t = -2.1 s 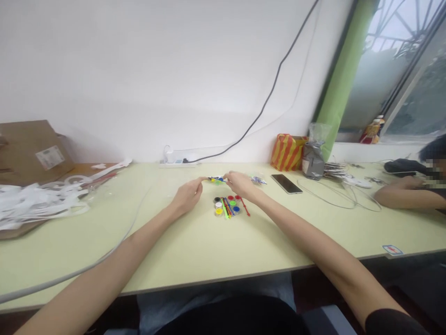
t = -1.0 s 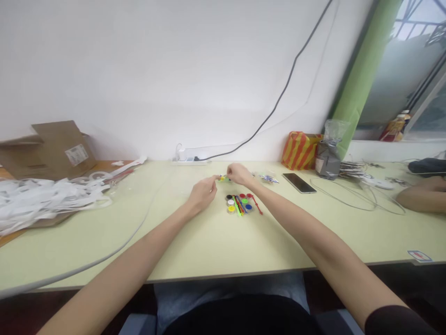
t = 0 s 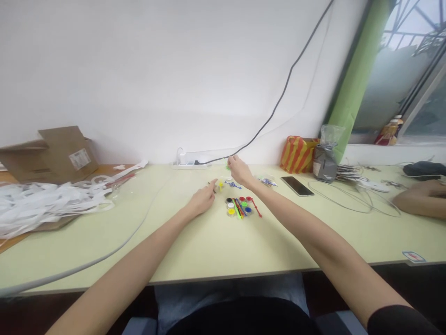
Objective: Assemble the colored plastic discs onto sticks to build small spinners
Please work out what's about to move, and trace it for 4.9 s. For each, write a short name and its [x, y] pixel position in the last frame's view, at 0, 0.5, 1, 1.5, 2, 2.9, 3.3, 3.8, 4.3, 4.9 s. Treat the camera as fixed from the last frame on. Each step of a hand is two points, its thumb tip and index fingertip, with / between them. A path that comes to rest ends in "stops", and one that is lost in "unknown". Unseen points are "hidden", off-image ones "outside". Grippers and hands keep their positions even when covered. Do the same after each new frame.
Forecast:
green plastic stick: [229, 165] [233, 174] [240, 188] [242, 188] [248, 189] [267, 204] [261, 205] stops
green plastic disc: [229, 167] [232, 176] [236, 190] [237, 190] [240, 194] [238, 197] [237, 197] [237, 197] [237, 198] [253, 199]
left hand: [213, 193]/[218, 180] [238, 196]/[236, 186] [234, 188]/[234, 185] [238, 193]/[237, 188] [241, 201]/[239, 199] [241, 203]/[239, 198] [240, 202]/[237, 197] [240, 202]/[237, 198] [244, 205]/[237, 197] [233, 193]/[237, 181]
right hand: [231, 165]/[228, 165] [236, 188]/[237, 190] [238, 185]/[238, 184] [238, 188]/[240, 187] [241, 194]/[245, 195] [267, 203]/[265, 203] [262, 202]/[262, 202] [261, 203]/[264, 205] [240, 198]/[240, 199] [256, 198]/[253, 199]

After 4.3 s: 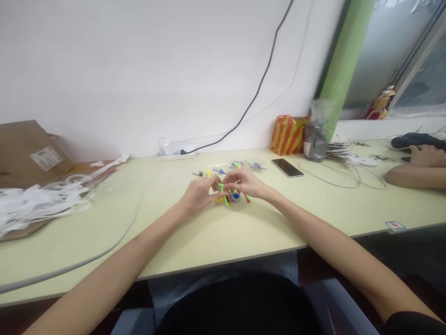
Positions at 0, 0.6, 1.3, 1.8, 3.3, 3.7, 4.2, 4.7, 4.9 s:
green plastic disc: [222, 186] [241, 186] [240, 188] stops
left hand: [229, 193]/[222, 185] [218, 181]/[222, 169] [218, 182]/[222, 170] [217, 183]/[222, 170] [218, 183]/[224, 171] [218, 184]/[224, 171] [219, 184]/[225, 172] [223, 198]/[238, 198] [223, 202]/[240, 203]
right hand: [225, 186]/[225, 187] [244, 185]/[241, 186] [244, 188]/[241, 188] [244, 187]/[240, 188] [245, 182]/[247, 184] [244, 187]/[245, 186] [245, 184]/[247, 185] stops

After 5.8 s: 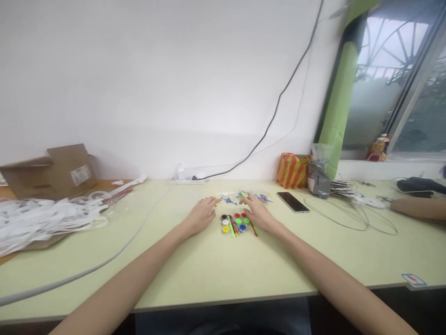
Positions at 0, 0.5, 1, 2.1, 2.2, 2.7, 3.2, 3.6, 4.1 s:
blue plastic stick: [230, 201] [227, 199] [227, 191] [235, 203] [236, 203] [246, 209] [248, 205] [263, 224] [261, 226]
blue plastic disc: [229, 200] [227, 199] [230, 195] [232, 207] [232, 206] [235, 214] [225, 206] [231, 213] [232, 213]
left hand: [213, 210]/[223, 202] [210, 215]/[220, 204] [224, 212]/[226, 205] [230, 213]/[232, 210] [230, 213]/[233, 210] [236, 219]/[236, 218] [226, 209]/[227, 210] [234, 216]/[230, 214] [234, 217]/[231, 215]
right hand: [246, 210]/[240, 206] [226, 200]/[228, 198] [229, 198]/[230, 197] [230, 212]/[230, 205] [231, 212]/[231, 204] [237, 215]/[238, 213] [243, 207]/[245, 209] [257, 214]/[262, 221] [259, 219]/[265, 225]

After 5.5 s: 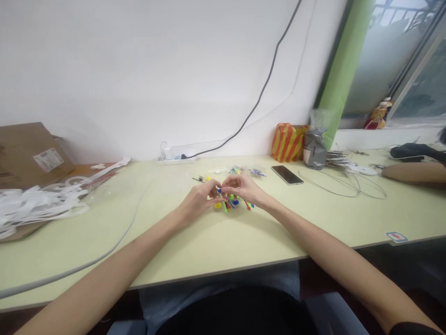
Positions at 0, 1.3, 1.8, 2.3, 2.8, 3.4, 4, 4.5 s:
blue plastic disc: [220, 191] [244, 199] stops
yellow plastic stick: hidden [208, 177] [208, 177] [208, 177] [208, 177] [208, 177] [215, 178] [221, 179]
yellow plastic disc: [208, 178] [208, 178] [208, 178] [208, 178] [208, 178] [208, 178] [215, 181] [221, 184]
left hand: [227, 200]/[221, 192] [233, 210]/[244, 203] [231, 207]/[243, 202] [229, 202]/[240, 196] [213, 188]/[219, 181] [199, 187]/[205, 177] [197, 186]/[204, 173] [225, 187]/[223, 187]
right hand: [220, 191]/[223, 192] [248, 201]/[245, 201] [247, 201]/[245, 201] [245, 189]/[244, 188] [250, 187]/[243, 188] [242, 182]/[236, 181] [212, 175]/[210, 173] [219, 181]/[223, 183]

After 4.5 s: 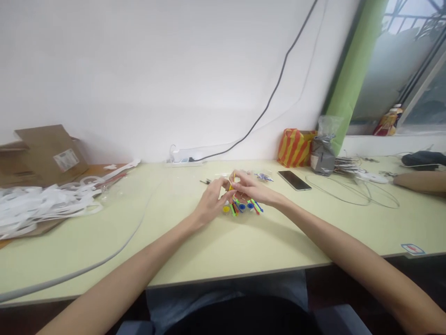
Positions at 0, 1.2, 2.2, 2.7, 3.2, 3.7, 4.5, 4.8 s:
yellow plastic stick: [231, 183] [254, 201] stops
yellow plastic disc: [231, 188] [228, 196] [235, 200] [250, 187] [257, 191] stops
black plastic stick: [206, 182] [206, 182] [206, 182] [206, 182] [206, 182] [206, 182] [217, 182] [215, 182]
left hand: [235, 191]/[232, 191] [231, 197]/[228, 198] [240, 207]/[227, 202] [236, 200]/[236, 186] [226, 194]/[233, 183] [200, 189]/[210, 176] [203, 190]/[210, 181] [203, 191]/[212, 178]
right hand: [230, 185]/[233, 187] [251, 192]/[257, 199] [236, 199]/[235, 201] [251, 190]/[249, 190] [261, 193]/[259, 192] [258, 192]/[255, 190] stops

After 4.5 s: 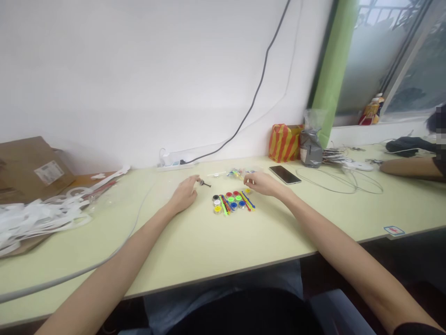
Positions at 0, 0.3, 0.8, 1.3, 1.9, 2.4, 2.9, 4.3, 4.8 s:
black plastic stick: [204, 183] [204, 184] [203, 188] [222, 184] [224, 186] [249, 197] stops
black plastic disc: [201, 182] [201, 183] [202, 187] [222, 188] [222, 190] [216, 194] [217, 197] [253, 194] [252, 194]
left hand: [194, 192]/[202, 182] [196, 193]/[204, 179] [201, 189]/[201, 187] [221, 192]/[220, 189] [224, 197]/[224, 197] [216, 195]/[217, 197] [221, 199]/[220, 200] [217, 197]/[223, 179] [217, 197]/[225, 182]
right hand: [248, 185]/[246, 186] [248, 186]/[245, 188] [249, 183]/[246, 186] [225, 184]/[226, 194] [224, 190]/[228, 193] [244, 188]/[249, 193] [245, 190]/[250, 196] [254, 196]/[255, 195] [252, 189]/[254, 190]

